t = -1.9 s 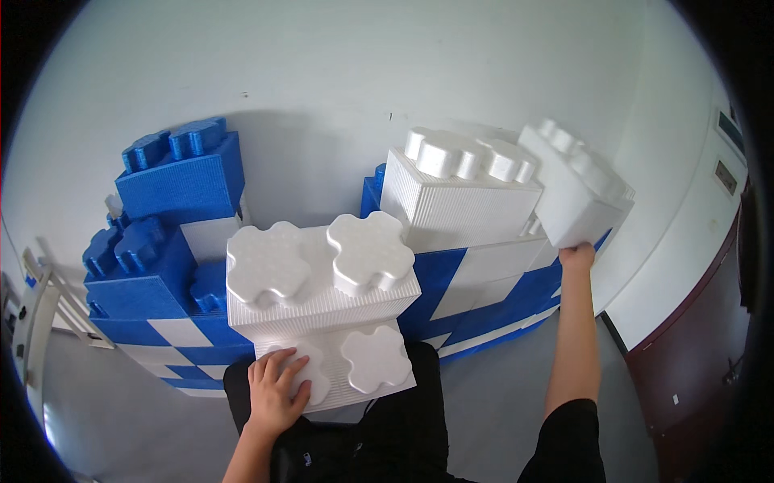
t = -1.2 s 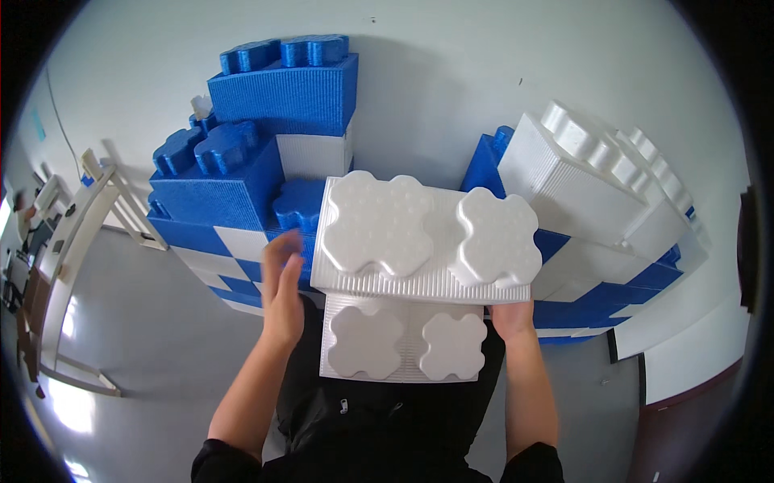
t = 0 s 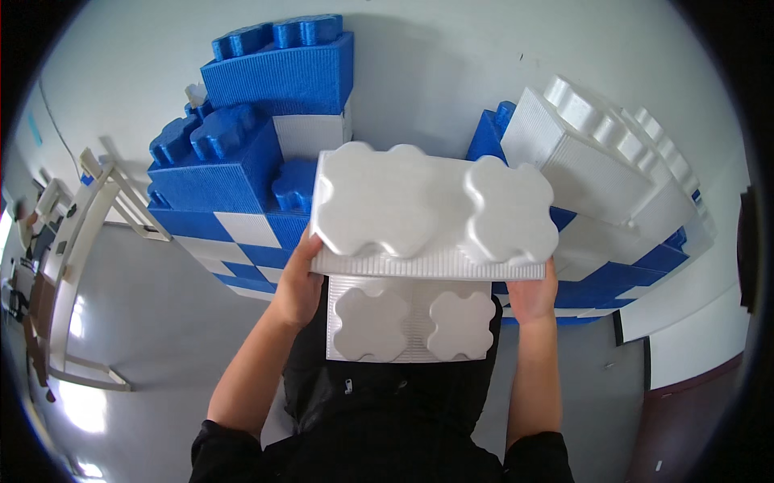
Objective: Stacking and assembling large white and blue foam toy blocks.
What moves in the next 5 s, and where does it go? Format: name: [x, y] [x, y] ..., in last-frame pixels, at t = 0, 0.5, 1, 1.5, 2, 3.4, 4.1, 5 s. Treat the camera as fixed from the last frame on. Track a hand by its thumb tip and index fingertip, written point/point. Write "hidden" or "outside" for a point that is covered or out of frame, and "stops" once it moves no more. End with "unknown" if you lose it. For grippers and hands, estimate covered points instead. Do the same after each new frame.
white foam block with two studs: [435, 215] [425, 209] [433, 211] [433, 213] [438, 209] [439, 334] [428, 328] [445, 330]
left hand: [320, 236]/[341, 212] [298, 229]/[328, 213] [330, 230]/[332, 219] [315, 230]/[318, 214] [310, 226]/[319, 212] [313, 282]/[327, 247] [316, 277]/[327, 264] [417, 338]/[415, 285]
right hand: [545, 246]/[524, 224] [541, 235]/[516, 218] [523, 237]/[512, 227] [534, 238]/[517, 223] [527, 239]/[519, 223] [556, 284]/[541, 261] [533, 282]/[518, 270] [467, 331]/[492, 270]

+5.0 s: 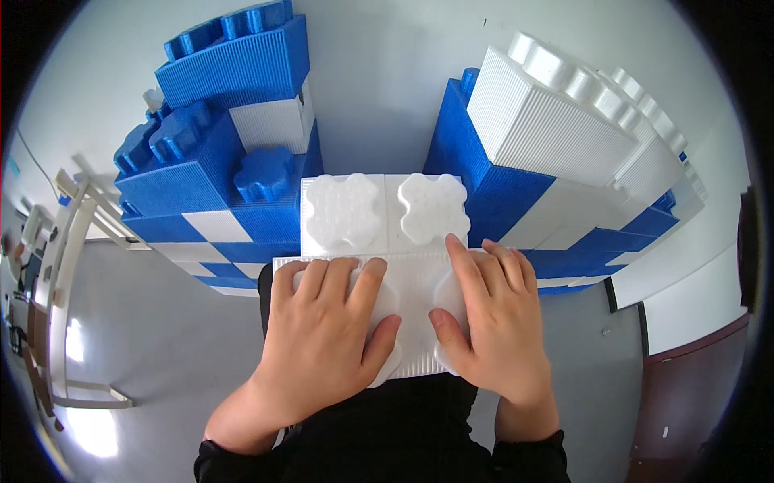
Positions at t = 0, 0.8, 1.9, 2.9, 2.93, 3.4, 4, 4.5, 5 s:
white foam block with two studs: [409, 314] [404, 341] [402, 341] [391, 345] stops
white foam block with two studs: [653, 142] [653, 142] [664, 150] [398, 198] [394, 204] [400, 205] [395, 206] [403, 201] [402, 210]
left hand: [384, 324]/[376, 266] [388, 364]/[372, 306] [393, 368]/[380, 311] [185, 245]/[228, 178] [194, 244]/[237, 183] [245, 254]/[277, 216] [267, 256]/[282, 206] [281, 257]/[281, 194] [283, 266]/[283, 202]
right hand: [440, 312]/[461, 243] [438, 355]/[460, 284] [673, 198]/[660, 182] [557, 198]/[524, 157] [552, 201]/[519, 161] [552, 246]/[523, 220] [530, 249]/[508, 225] [516, 249]/[499, 224] [512, 267]/[503, 240]

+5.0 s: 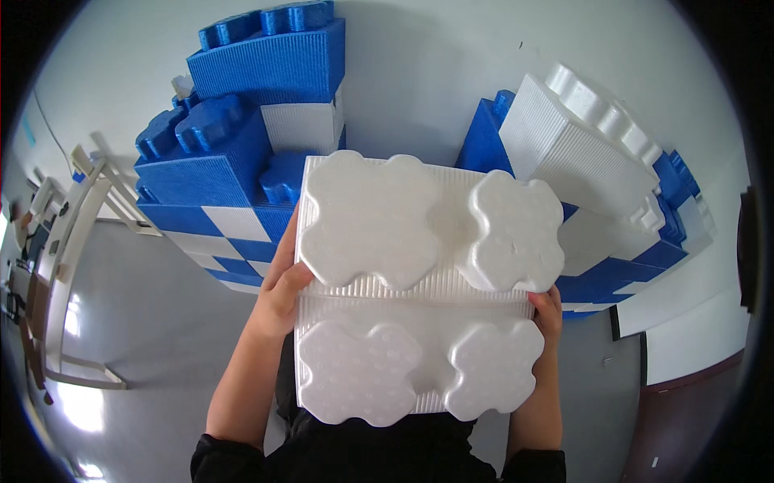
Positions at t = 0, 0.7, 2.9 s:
left hand: [312, 274]/[314, 209] [311, 285]/[306, 224] [310, 328]/[332, 306]

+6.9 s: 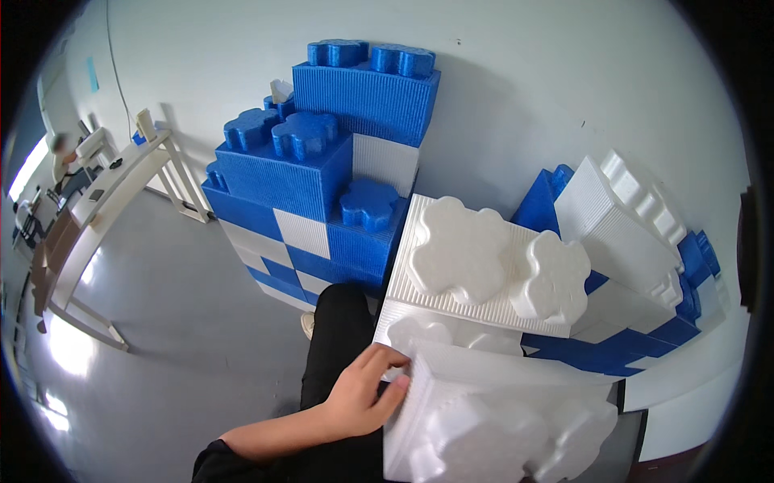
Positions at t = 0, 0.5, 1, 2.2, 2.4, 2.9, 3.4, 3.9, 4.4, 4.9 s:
white foam block with two studs: [496, 420] [474, 380] [473, 389] [473, 375] [472, 377] [468, 380] [473, 375] [469, 376] [476, 375] [476, 366]
white foam block with two studs: [493, 266] [493, 266] [493, 266] [492, 270] [490, 273] [487, 278] [486, 277] [477, 274] [485, 276] [483, 266]
left hand: [405, 379]/[404, 363] [356, 322]/[368, 312] [364, 330]/[362, 269] [400, 318]/[394, 264] [395, 317]/[392, 263] [397, 326]/[394, 275] [384, 309]/[386, 260] [368, 241]/[395, 237] [377, 239]/[406, 239] [372, 234]/[406, 238]

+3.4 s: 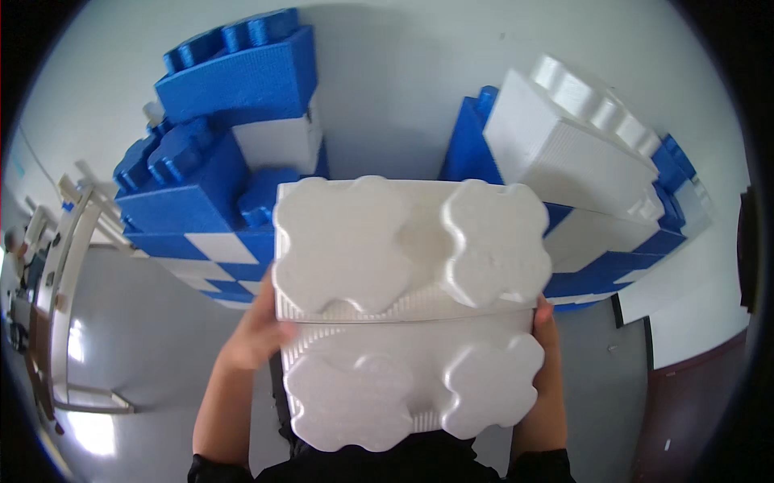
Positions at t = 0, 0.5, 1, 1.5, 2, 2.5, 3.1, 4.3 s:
white foam block with two studs: [411, 251] [405, 245] [414, 245] [407, 236] [416, 225] [419, 223] [669, 119] [421, 179]
left hand: [292, 327]/[292, 262] [275, 242]/[304, 226] [276, 241]/[314, 227] [266, 239]/[312, 227] [281, 232]/[313, 213] [277, 234]/[311, 209] [211, 290]/[232, 193] [221, 192]/[265, 182]
right hand: [529, 282]/[517, 266] [535, 278]/[516, 266] [540, 265]/[513, 257] [540, 236]/[503, 230] [540, 234]/[501, 223] [547, 247]/[512, 233] [650, 258]/[675, 222] [567, 208]/[531, 184]

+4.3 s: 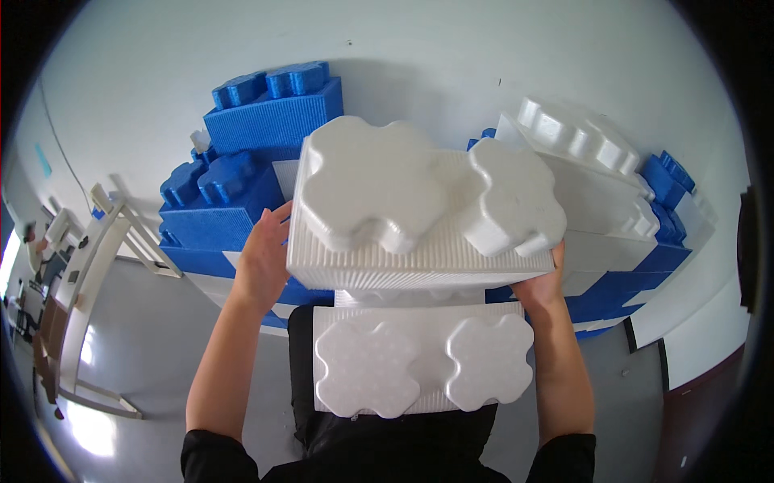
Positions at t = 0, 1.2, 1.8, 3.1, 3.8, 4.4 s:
white foam block with two studs: [427, 208] [416, 241] stops
left hand: [266, 211]/[300, 208] [325, 285]/[318, 253] [318, 287]/[316, 260] [323, 340]/[334, 316] [328, 360]/[342, 342] [314, 354]/[338, 337]
right hand: [552, 225]/[521, 208] [518, 287]/[500, 267] [519, 295]/[505, 278] [519, 316]/[494, 310] [530, 342]/[505, 330] [533, 325]/[505, 315]

